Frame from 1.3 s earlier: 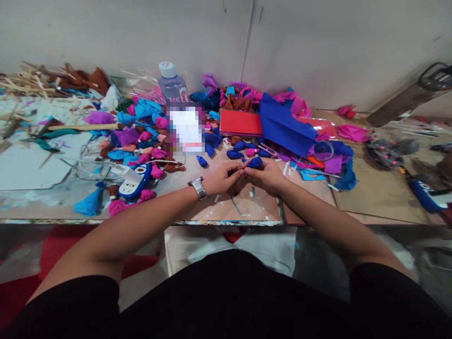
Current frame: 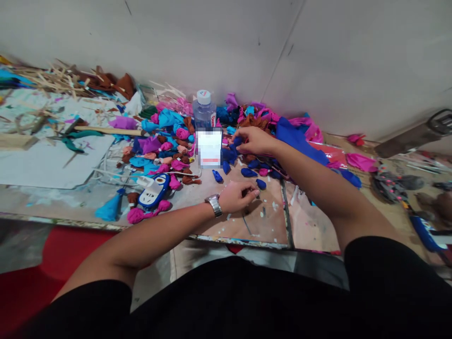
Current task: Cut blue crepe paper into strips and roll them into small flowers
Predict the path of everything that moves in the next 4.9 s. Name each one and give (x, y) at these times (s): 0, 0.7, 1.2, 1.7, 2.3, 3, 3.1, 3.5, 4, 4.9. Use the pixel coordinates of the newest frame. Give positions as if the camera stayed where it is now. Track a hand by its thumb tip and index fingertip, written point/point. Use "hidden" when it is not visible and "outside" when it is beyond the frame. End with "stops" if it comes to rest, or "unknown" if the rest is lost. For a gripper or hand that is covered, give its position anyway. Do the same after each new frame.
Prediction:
large blue crepe paper sheet: (298, 141) (298, 141) (298, 141) (296, 182) (294, 265) (290, 264) (292, 262) (304, 245) (350, 259) (292, 214)
left hand: (259, 192)/(257, 195) (259, 198)/(256, 200) (260, 197)/(257, 198) (259, 179)/(270, 191) (276, 222)/(275, 211) (272, 275)/(278, 275) (265, 258)/(271, 254) (256, 226)/(252, 211) (278, 220)/(273, 194) (248, 179)/(238, 162)
right hand: (238, 149)/(233, 142) (259, 136)/(258, 127) (291, 146)/(288, 144) unknown

